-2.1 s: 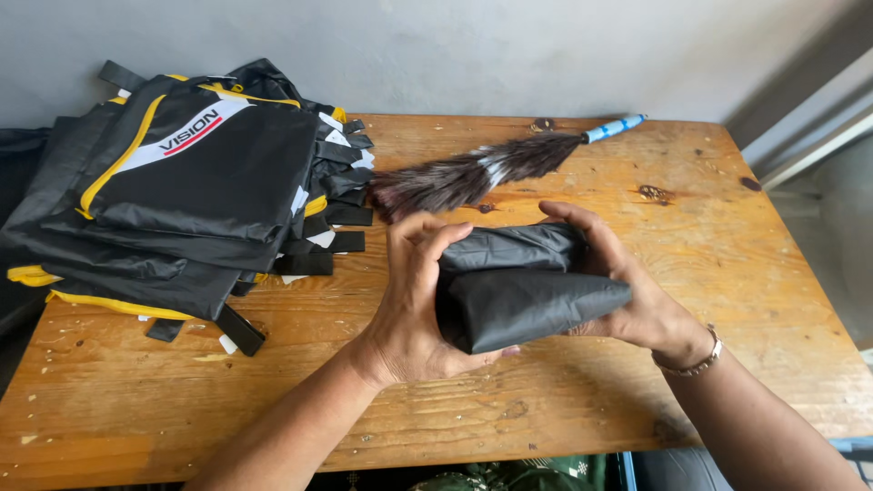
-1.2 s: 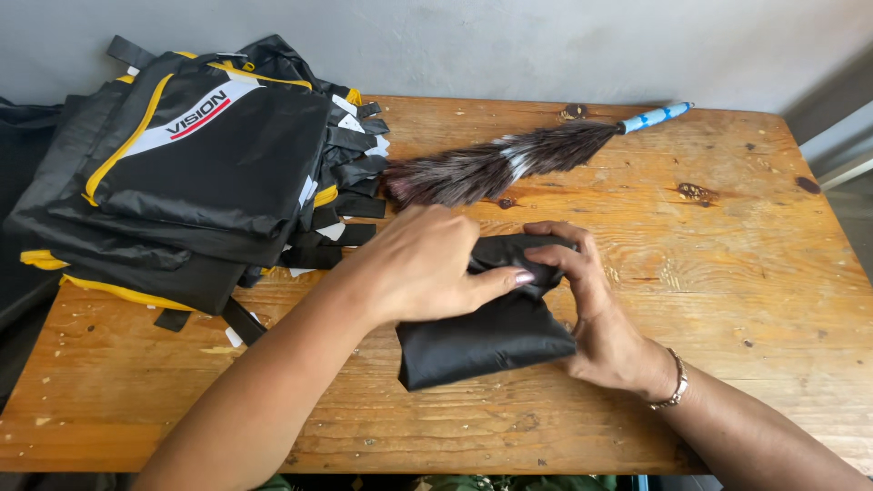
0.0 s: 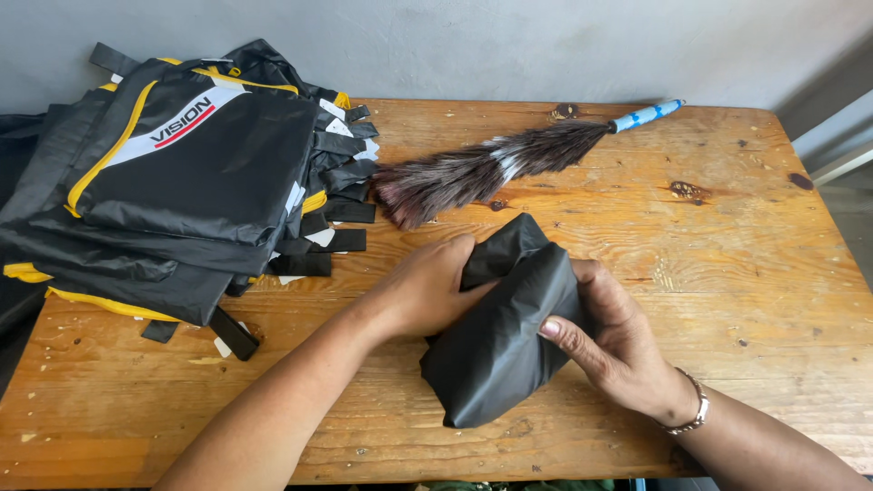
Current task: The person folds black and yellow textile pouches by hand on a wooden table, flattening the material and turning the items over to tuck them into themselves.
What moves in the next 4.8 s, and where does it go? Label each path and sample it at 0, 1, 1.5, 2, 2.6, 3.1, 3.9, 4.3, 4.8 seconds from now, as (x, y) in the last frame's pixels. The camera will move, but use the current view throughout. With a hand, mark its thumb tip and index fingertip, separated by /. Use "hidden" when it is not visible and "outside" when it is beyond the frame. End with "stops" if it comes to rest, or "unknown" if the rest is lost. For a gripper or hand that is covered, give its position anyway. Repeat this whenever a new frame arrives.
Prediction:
folded black fabric pouch: (502, 322) (506, 311) (504, 316) (517, 289) (516, 270) (528, 243) (536, 274) (545, 280) (540, 288)
left hand: (512, 282)/(477, 282) (518, 207)/(521, 210) (514, 294)/(496, 263) (502, 281)/(472, 244) (506, 271)/(453, 218) (502, 304)/(469, 185) (508, 356)/(496, 248) (501, 329)/(493, 263) (493, 334)/(474, 290)
right hand: (550, 325)/(545, 283) (551, 254)/(551, 226) (524, 239)/(528, 228) (493, 319)/(514, 229) (533, 248)/(587, 181) (543, 288)/(584, 207) (553, 318)/(588, 264) (566, 328)/(619, 290) (577, 325)/(611, 292)

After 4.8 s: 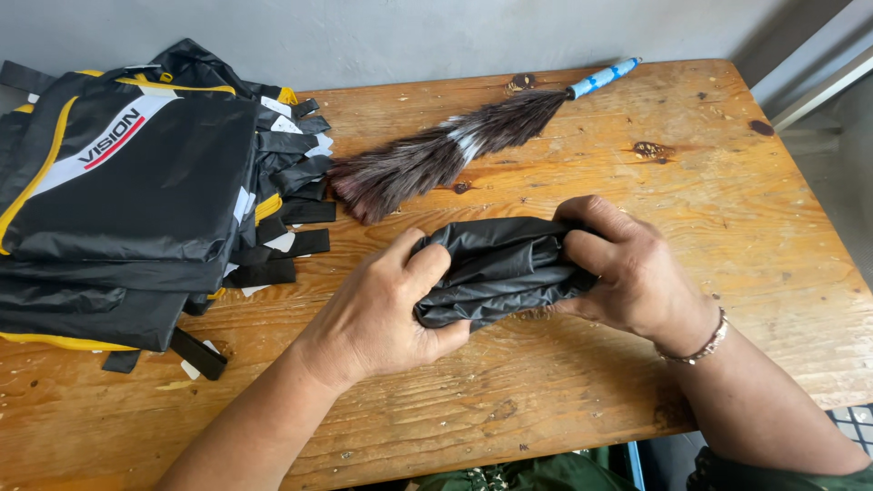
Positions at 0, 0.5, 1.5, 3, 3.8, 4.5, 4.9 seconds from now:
folded black fabric pouch: (502, 269) (501, 253) (499, 267) (491, 242) (464, 248) (518, 303) (508, 305)
left hand: (461, 321)/(435, 279) (454, 301)/(454, 243) (451, 308)/(453, 266) (471, 308)/(470, 230) (440, 313)/(397, 255) (465, 373)/(458, 295) (439, 357)/(453, 263)
right hand: (543, 302)/(574, 264) (579, 260)/(586, 195) (548, 265)/(536, 250) (537, 239)/(554, 231) (520, 268)/(516, 253) (534, 388)/(552, 297) (559, 329)/(590, 273)

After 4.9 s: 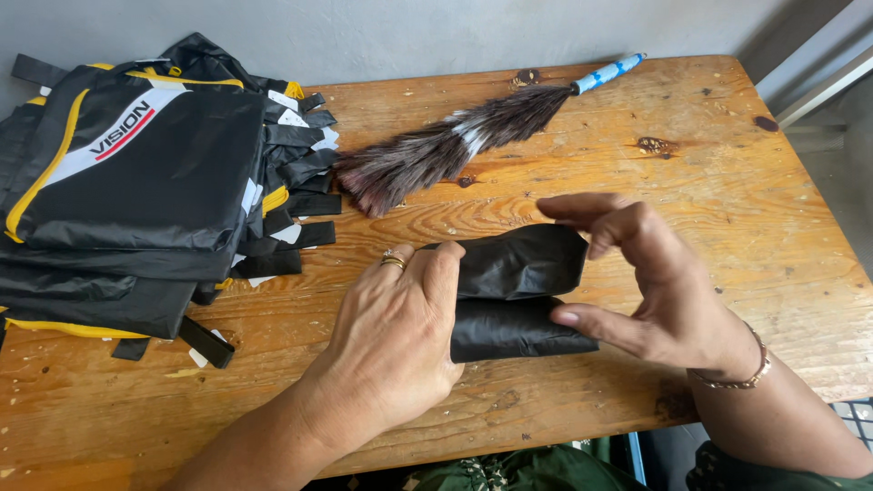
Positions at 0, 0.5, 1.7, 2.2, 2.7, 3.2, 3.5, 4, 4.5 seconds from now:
folded black fabric pouch: (511, 293) (515, 297) (494, 289) (496, 257) (502, 242) (509, 229) (488, 227) (492, 263) (490, 257)
left hand: (442, 346)/(458, 252) (455, 348)/(469, 268) (454, 286)/(455, 239) (442, 247)/(432, 210) (438, 258)/(445, 195) (443, 245)/(458, 185) (507, 337)/(429, 160) (461, 260)/(496, 214) (493, 327)/(482, 233)
right hand: (563, 316)/(594, 261) (566, 346)/(546, 228) (532, 305)/(531, 273) (534, 290)/(545, 246) (536, 271)/(556, 232) (534, 257)/(561, 212) (523, 255)/(536, 215) (508, 324)/(511, 183) (499, 305)/(505, 228)

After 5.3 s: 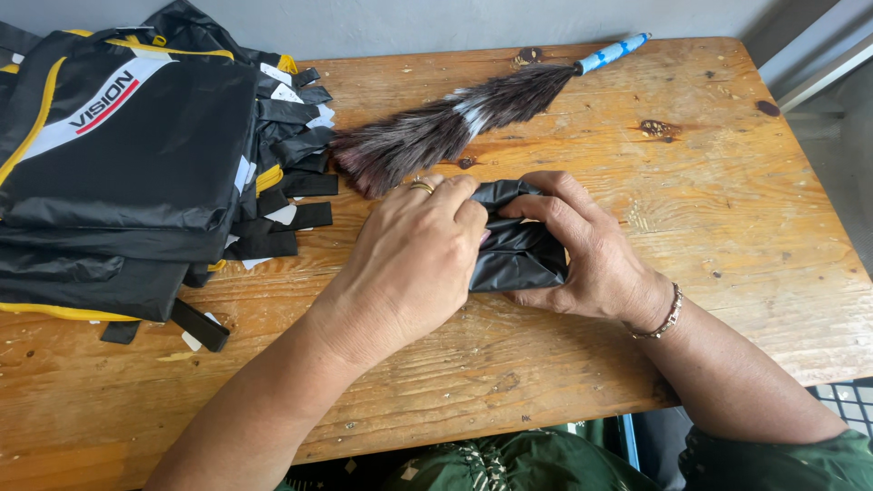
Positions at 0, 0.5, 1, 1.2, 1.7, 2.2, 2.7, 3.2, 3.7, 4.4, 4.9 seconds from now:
folded black fabric pouch: (498, 240) (489, 242) (470, 247) (474, 247) (496, 221) (491, 225) (486, 232) (502, 236) (529, 234) (544, 201) (509, 231)
left hand: (474, 217)/(471, 226) (465, 234)/(452, 239) (506, 273)/(513, 195) (527, 293)/(528, 189) (472, 286)/(440, 172) (455, 204)/(445, 190) (410, 218)/(425, 221) (507, 344)/(500, 207) (507, 290)/(491, 211) (525, 254)/(476, 163) (519, 260)/(497, 198)
right hand: (505, 287)/(506, 209) (503, 300)/(501, 213) (503, 289)/(497, 248) (508, 285)/(492, 242) (513, 278)/(519, 209) (515, 282)/(520, 213) (512, 289)/(518, 229) (518, 289)/(523, 228) (523, 298)/(594, 207) (563, 255)/(586, 167) (532, 298)/(530, 231)

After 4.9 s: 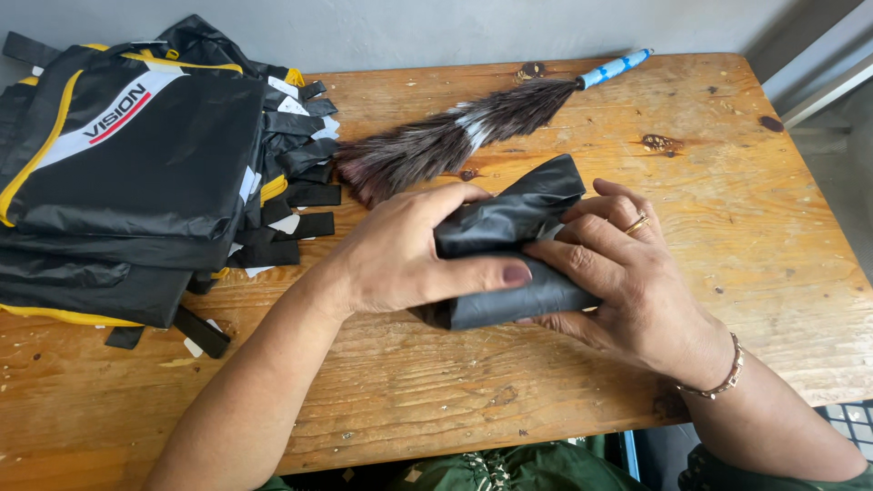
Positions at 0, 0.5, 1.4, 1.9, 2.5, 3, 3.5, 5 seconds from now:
folded black fabric pouch: (507, 245) (488, 272) (466, 306) (470, 323) (492, 320) (499, 292) (491, 287) (554, 203)
left hand: (515, 277)/(497, 212) (505, 255)/(468, 241) (466, 262)/(435, 257) (455, 274)/(432, 263) (461, 276)/(462, 274) (480, 261)/(490, 237) (481, 250)/(490, 224) (539, 276)/(485, 219)
right hand: (530, 313)/(529, 246) (506, 332)/(497, 272) (495, 335)/(518, 243) (498, 304)/(498, 238) (507, 271)/(506, 201) (538, 256)/(535, 170) (525, 263)/(523, 175) (584, 220)/(646, 118)

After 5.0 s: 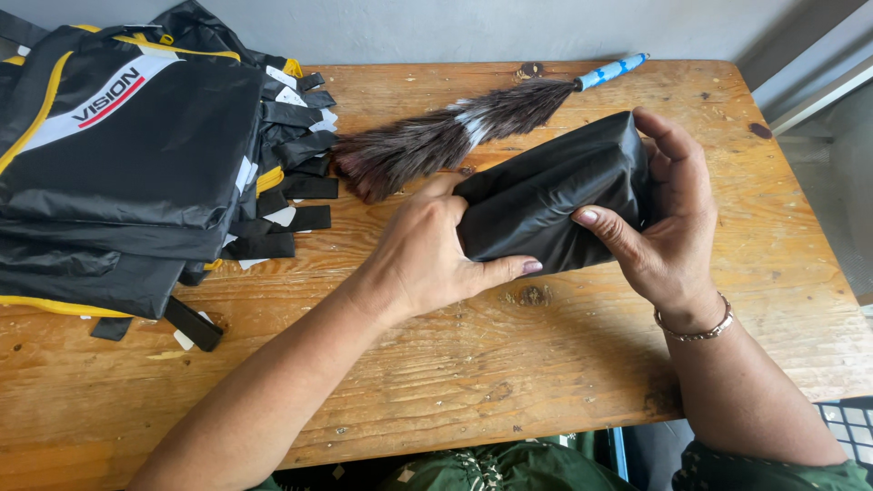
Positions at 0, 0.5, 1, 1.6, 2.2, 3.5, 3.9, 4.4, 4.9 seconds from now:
folded black fabric pouch: (552, 199) (536, 211) (538, 208) (517, 239) (536, 232) (523, 214) (523, 213) (512, 210) (518, 278)
left hand: (536, 271)/(483, 214) (511, 328)/(488, 144) (539, 282)/(489, 188) (507, 234)/(505, 201) (509, 222)/(482, 222) (516, 256)/(469, 175) (517, 252)/(472, 187) (509, 237)/(466, 184) (537, 259)/(512, 234)
right hand: (581, 217)/(643, 118) (547, 258)/(628, 155) (533, 264)/(574, 194) (489, 313)/(518, 247) (503, 281)/(551, 239) (515, 240)/(535, 188) (502, 244)/(544, 209) (514, 229)/(555, 181) (554, 200)/(568, 208)

